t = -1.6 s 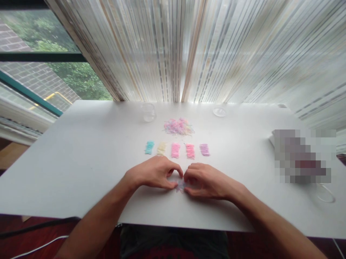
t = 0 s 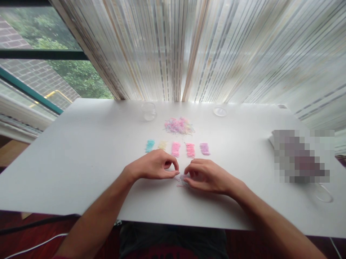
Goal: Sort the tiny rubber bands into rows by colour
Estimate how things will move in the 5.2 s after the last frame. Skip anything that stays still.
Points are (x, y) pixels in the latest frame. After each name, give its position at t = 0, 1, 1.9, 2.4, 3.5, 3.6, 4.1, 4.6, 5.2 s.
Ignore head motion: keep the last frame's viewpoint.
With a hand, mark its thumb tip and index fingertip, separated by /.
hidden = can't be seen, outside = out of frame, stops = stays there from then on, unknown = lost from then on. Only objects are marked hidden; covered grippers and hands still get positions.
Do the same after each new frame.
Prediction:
teal rubber band: (181, 175) (185, 165) (181, 175) (181, 185) (183, 183) (183, 182) (183, 182) (142, 131) (144, 145)
left hand: (175, 173)/(176, 175) (180, 166)/(181, 167) (177, 176)/(178, 179) (178, 185)/(180, 180) (178, 184)/(178, 183) (178, 184)/(178, 183) (180, 183)/(180, 183) (140, 132)/(141, 132) (141, 147)/(143, 147)
right hand: (187, 180)/(186, 179) (190, 166)/(190, 170) (185, 176)/(185, 181) (188, 187)/(184, 188) (189, 184)/(185, 185) (189, 185)/(186, 186) (189, 185)/(185, 186) (189, 182)/(186, 184) (188, 182)/(186, 183)

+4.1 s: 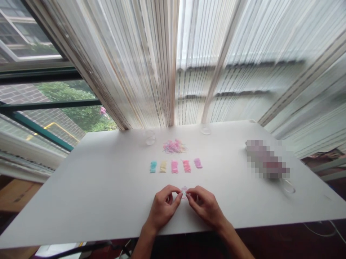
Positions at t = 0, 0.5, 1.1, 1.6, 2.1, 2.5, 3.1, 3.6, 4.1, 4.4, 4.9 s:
teal rubber band: (184, 193) (148, 155) (149, 166) (151, 166) hidden hidden hidden hidden hidden hidden hidden
left hand: (182, 194)/(182, 195) (147, 156)/(147, 156) (148, 168)/(149, 168) (149, 168)/(151, 168) (153, 171)/(149, 164) (154, 170)/(150, 162) (154, 170)/(150, 162) (147, 175)/(150, 165) (149, 172)/(153, 162) (150, 171)/(157, 159) (150, 171)/(156, 161)

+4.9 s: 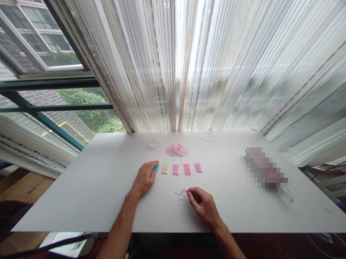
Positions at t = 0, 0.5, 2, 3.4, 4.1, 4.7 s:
left hand: (152, 173)/(159, 163) (152, 172)/(158, 162) (181, 195)/(183, 196) stops

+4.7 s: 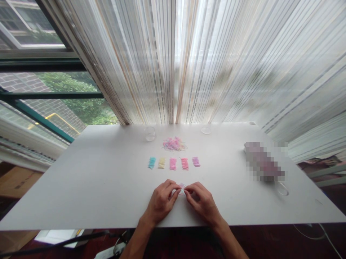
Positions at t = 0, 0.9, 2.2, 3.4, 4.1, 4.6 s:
teal rubber band: (182, 190) (183, 190) (183, 191) (154, 167) (152, 167) hidden
left hand: (179, 191)/(182, 190) (180, 192)/(182, 190) (179, 194)/(184, 193) (153, 168)/(154, 168) (149, 170)/(150, 166) (175, 191)/(178, 185)

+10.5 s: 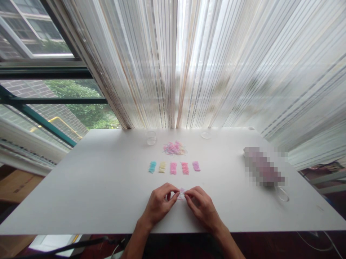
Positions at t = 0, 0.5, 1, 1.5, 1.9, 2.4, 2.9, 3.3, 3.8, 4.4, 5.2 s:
teal rubber band: (182, 193) (150, 165) (151, 169) (150, 172) (152, 173) (152, 172) hidden hidden hidden hidden hidden
left hand: (178, 193)/(180, 194) (149, 167)/(149, 167) (150, 169)/(150, 169) (149, 172)/(150, 171) (150, 173)/(150, 172) (150, 174)/(150, 173) (171, 191)/(172, 186) (178, 193)/(181, 193) stops

